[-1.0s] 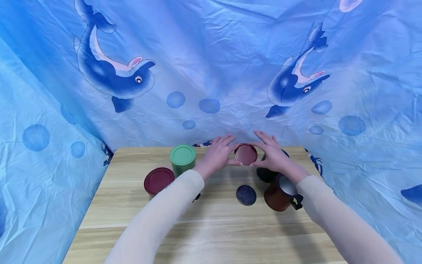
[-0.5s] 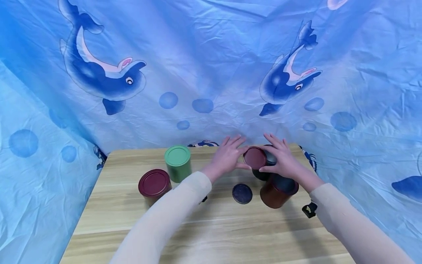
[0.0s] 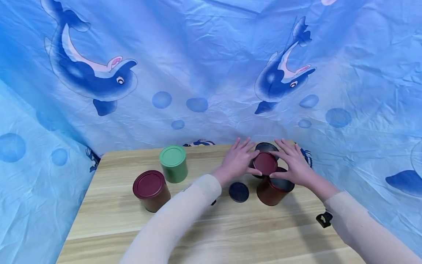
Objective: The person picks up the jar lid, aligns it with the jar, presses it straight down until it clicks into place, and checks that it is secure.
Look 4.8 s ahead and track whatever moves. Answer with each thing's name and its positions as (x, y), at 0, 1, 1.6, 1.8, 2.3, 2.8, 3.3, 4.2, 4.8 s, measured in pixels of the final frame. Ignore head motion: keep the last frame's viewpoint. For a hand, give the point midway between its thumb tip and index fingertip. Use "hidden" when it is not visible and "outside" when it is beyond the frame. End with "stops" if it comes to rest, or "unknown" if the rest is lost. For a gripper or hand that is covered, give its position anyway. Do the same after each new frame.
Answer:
dark red jar lid: (265, 164) (278, 176) stops
left hand: (258, 164) (273, 176) (275, 180) stops
right hand: (268, 165) (282, 178) (284, 182) (284, 183) (284, 183) (283, 183) stops

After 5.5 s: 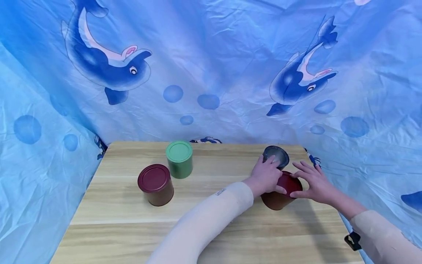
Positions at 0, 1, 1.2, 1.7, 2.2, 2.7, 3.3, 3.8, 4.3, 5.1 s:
black jar lid: (249, 199) (249, 199) (249, 199) (249, 199) (249, 199) (242, 196) (241, 195) (239, 195) (230, 197) (227, 196)
left hand: (282, 186) (250, 171) (245, 174) (233, 181) (225, 184) (222, 188) (223, 190) (223, 190) (218, 192) (220, 195)
right hand: (290, 189) (273, 176) (265, 179) (249, 188) (241, 192) (238, 193) (236, 192) (234, 193) (224, 194) (227, 196)

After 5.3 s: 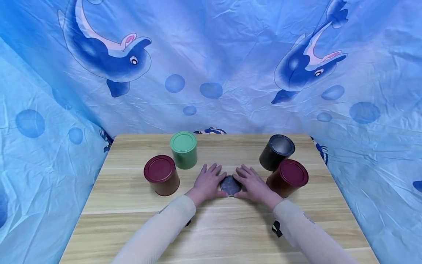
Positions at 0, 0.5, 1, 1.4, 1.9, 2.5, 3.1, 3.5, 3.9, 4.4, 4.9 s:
black jar lid: (231, 186) (231, 186) (230, 186) (229, 187) (228, 187) (229, 182) (237, 169) (247, 159) (263, 154) (273, 150) (278, 147)
left hand: (224, 186) (223, 187) (223, 188) (223, 188) (222, 188) (222, 183) (229, 170) (240, 159) (256, 153) (266, 149) (270, 147)
right hand: (231, 186) (232, 186) (232, 187) (231, 188) (230, 188) (231, 183) (239, 171) (250, 161) (266, 155) (277, 152) (280, 149)

